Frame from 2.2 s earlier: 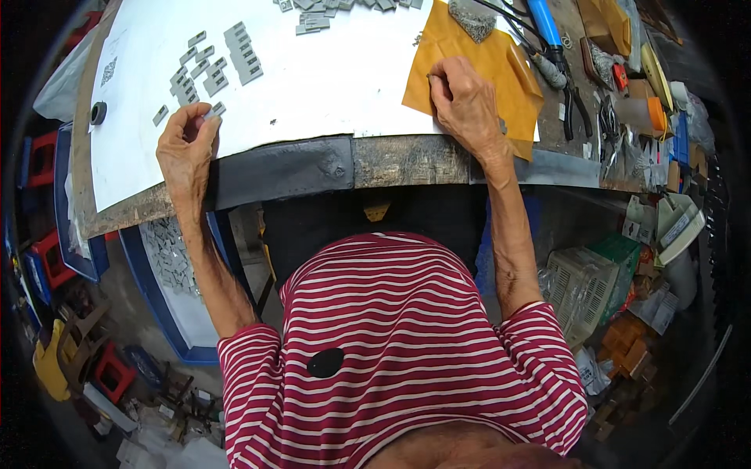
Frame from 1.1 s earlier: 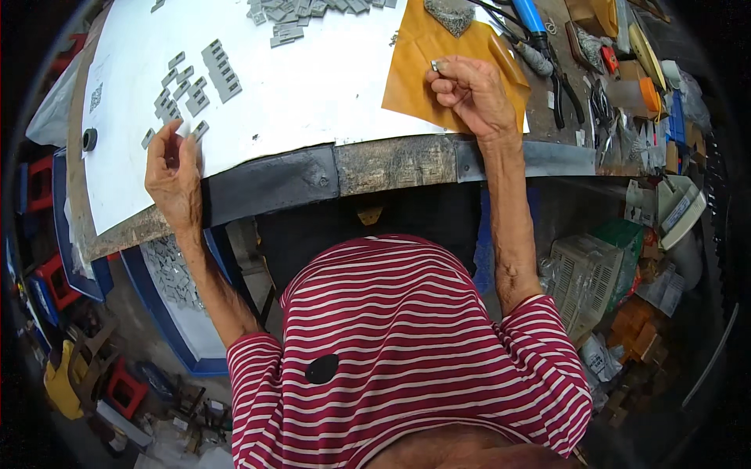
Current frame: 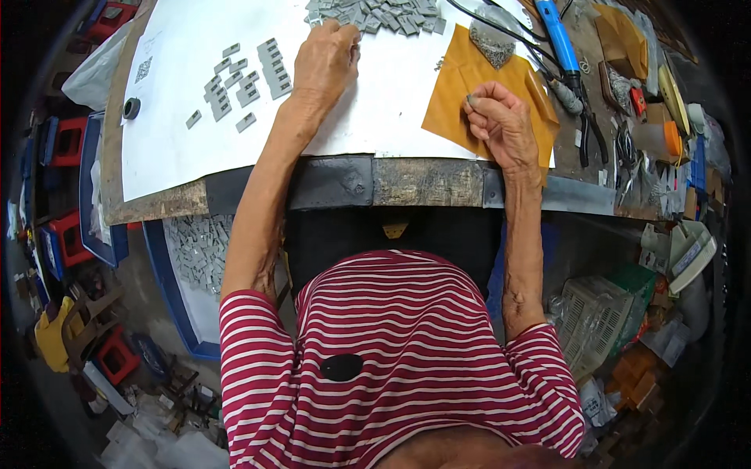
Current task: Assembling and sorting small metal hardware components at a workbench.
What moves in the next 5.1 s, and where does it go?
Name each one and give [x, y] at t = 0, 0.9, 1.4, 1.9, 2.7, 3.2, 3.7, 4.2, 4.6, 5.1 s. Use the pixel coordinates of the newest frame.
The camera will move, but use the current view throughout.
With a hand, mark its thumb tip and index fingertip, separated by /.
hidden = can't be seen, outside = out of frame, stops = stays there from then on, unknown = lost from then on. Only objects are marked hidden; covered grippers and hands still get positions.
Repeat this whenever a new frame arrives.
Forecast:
gray rectangular slotted plate: hidden [400, 62] [429, 92] [432, 96] [430, 113] [431, 112] [443, 112] stops
tiny metal clip: [469, 98] [464, 101] [453, 99] [448, 103] [437, 111] hidden hidden hidden hidden hidden
left hand: [350, 49]/[353, 38] [400, 64]/[400, 52] [421, 87]/[423, 79] [424, 87]/[425, 95] [431, 97]/[424, 115] [433, 99]/[425, 114] [442, 120]/[444, 103] [434, 115]/[435, 101] stops
right hand: [475, 100]/[474, 98] [472, 105]/[469, 99] [462, 102]/[456, 96] [456, 106]/[452, 99] [443, 115]/[443, 110] [443, 112]/[439, 109] [457, 110]/[455, 110] [459, 106]/[450, 105] stops

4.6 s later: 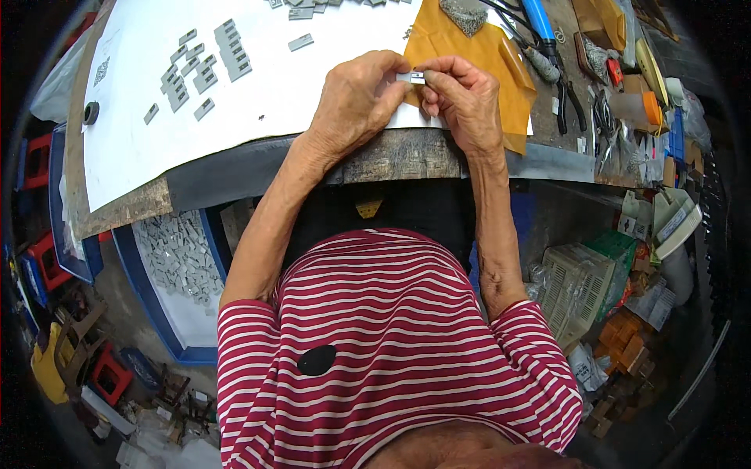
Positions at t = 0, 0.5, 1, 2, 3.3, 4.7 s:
gray rectangular slotted plate: [411, 77] [409, 79] [407, 79] [334, 82] [183, 120] [183, 121]
left hand: [405, 84]/[404, 67] [399, 85]/[400, 71] [400, 85]/[400, 69] [342, 83]/[339, 71] [185, 124]/[175, 114] [302, 47]/[301, 37]
right hand: [430, 73]/[420, 71] [430, 73]/[419, 71] [425, 72]/[416, 72] [410, 67]/[398, 70] unknown

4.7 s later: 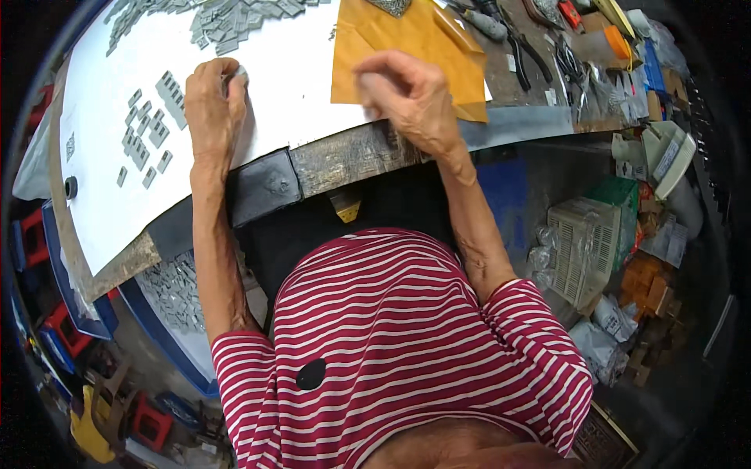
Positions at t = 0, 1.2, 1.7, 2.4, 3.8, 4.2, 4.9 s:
gray rectangular slotted plate: [239, 73] [296, 80] [295, 76] [302, 82] [304, 85] stops
tiny metal clip: hidden hidden [443, 90] [398, 67] hidden [370, 67] hidden
left hand: [238, 77]/[235, 68] [298, 86]/[296, 74] [300, 83]/[296, 68] [303, 90]/[305, 73] [304, 93]/[309, 76] [306, 94]/[307, 76] [310, 94]/[310, 79]
right hand: [369, 79]/[361, 73] [450, 92]/[453, 88] [456, 88]/[456, 84] [406, 65]/[401, 67] [378, 68]/[381, 66] [393, 67]/[396, 64] [342, 76]/[334, 70]

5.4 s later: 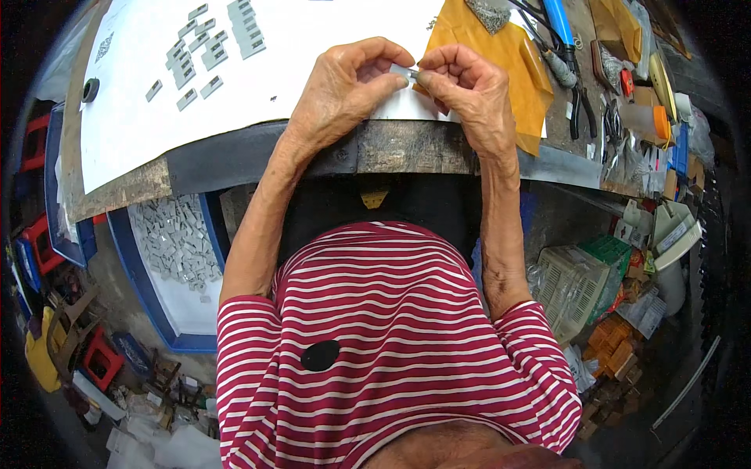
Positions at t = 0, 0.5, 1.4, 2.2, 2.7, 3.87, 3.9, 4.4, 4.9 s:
right hand: [422, 76]/[422, 66] [419, 77]/[419, 71] [416, 75]/[414, 74] [416, 81]/[416, 82] [415, 85]/[415, 87] [428, 82]/[417, 76] stops

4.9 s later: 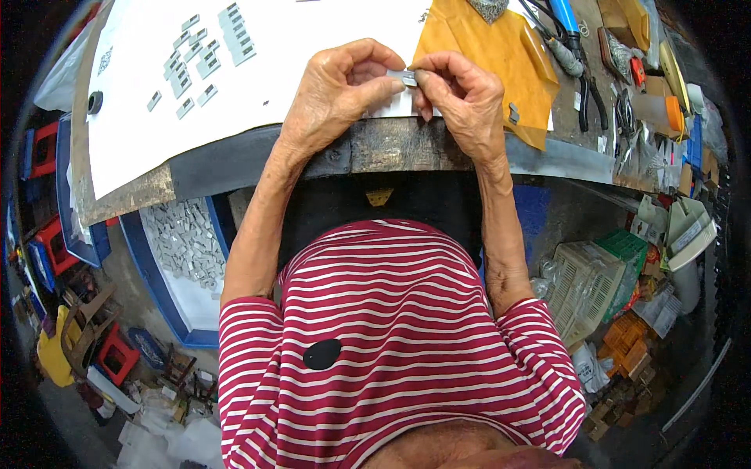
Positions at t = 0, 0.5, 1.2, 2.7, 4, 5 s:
gray rectangular slotted plate: [402, 77] [405, 76] [402, 81] [170, 106] stops
gray rectangular slotted plate: hidden hidden hidden hidden outside [324, 8]
tiny metal clip: hidden hidden hidden [455, 61] hidden [469, 56]
left hand: [401, 85]/[402, 69] [406, 88]/[402, 68] [404, 86]/[405, 68] [167, 115]/[160, 107] [263, 25]/[273, 9] [317, 15]/[317, 3]
right hand: [421, 74]/[412, 72] [423, 73]/[418, 71] [425, 73]/[419, 74] [475, 63]/[473, 59] [459, 63]/[465, 62] [476, 54]/[469, 61]

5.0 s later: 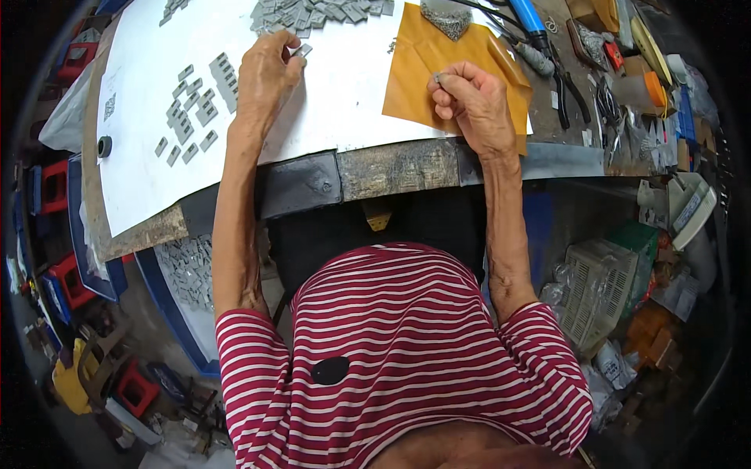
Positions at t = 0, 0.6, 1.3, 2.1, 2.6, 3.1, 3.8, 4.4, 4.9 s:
gray rectangular slotted plate: [302, 52] [307, 59] [323, 62] [391, 103] [400, 110] [402, 126] [402, 136] [384, 138] [368, 149]
tiny metal clip: [437, 77] [433, 80] [421, 81] [402, 103] [403, 114] [406, 123] hidden hidden hidden
left hand: [297, 59]/[295, 46] [302, 70]/[308, 52] [324, 63]/[324, 51] [380, 93]/[380, 81] [388, 115]/[387, 107] [392, 124]/[395, 113] [393, 128]/[400, 119] [379, 144]/[379, 124] [366, 152]/[361, 137]
right hand: [443, 74]/[437, 82] [447, 80]/[440, 83] [427, 78]/[427, 80] [408, 101]/[407, 97] [411, 113]/[411, 107] [415, 124]/[415, 117] [411, 131]/[410, 125] [399, 131]/[399, 130] [392, 129]/[379, 129]

